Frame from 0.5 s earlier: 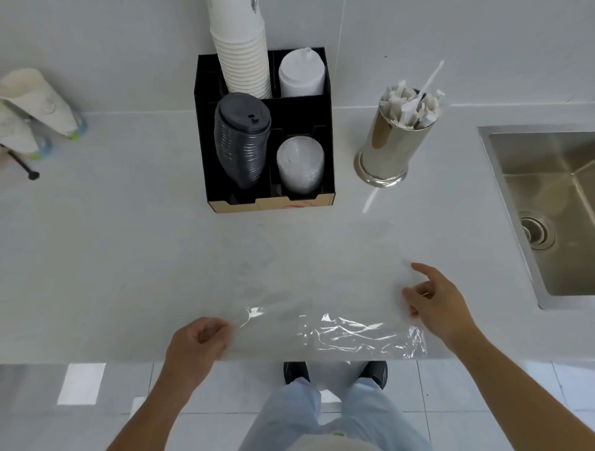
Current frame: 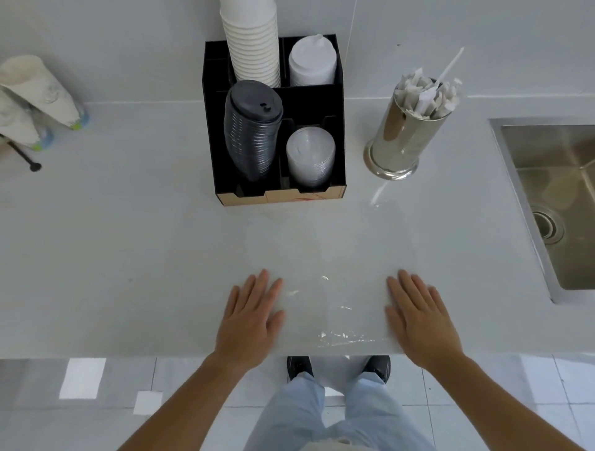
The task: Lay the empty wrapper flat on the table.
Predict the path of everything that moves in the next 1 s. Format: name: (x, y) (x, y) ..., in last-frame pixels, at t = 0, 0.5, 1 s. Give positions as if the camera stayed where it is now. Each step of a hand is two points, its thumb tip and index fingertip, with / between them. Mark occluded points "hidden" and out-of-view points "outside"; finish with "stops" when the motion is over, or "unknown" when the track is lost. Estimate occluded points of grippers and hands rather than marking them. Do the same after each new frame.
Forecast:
clear plastic wrapper: (333, 309) (314, 305) (314, 306)
left hand: (280, 311)/(277, 282) (248, 307)/(244, 273) (243, 309)/(238, 271)
right hand: (392, 301)/(394, 284) (373, 313)/(382, 291) (382, 310)/(388, 289)

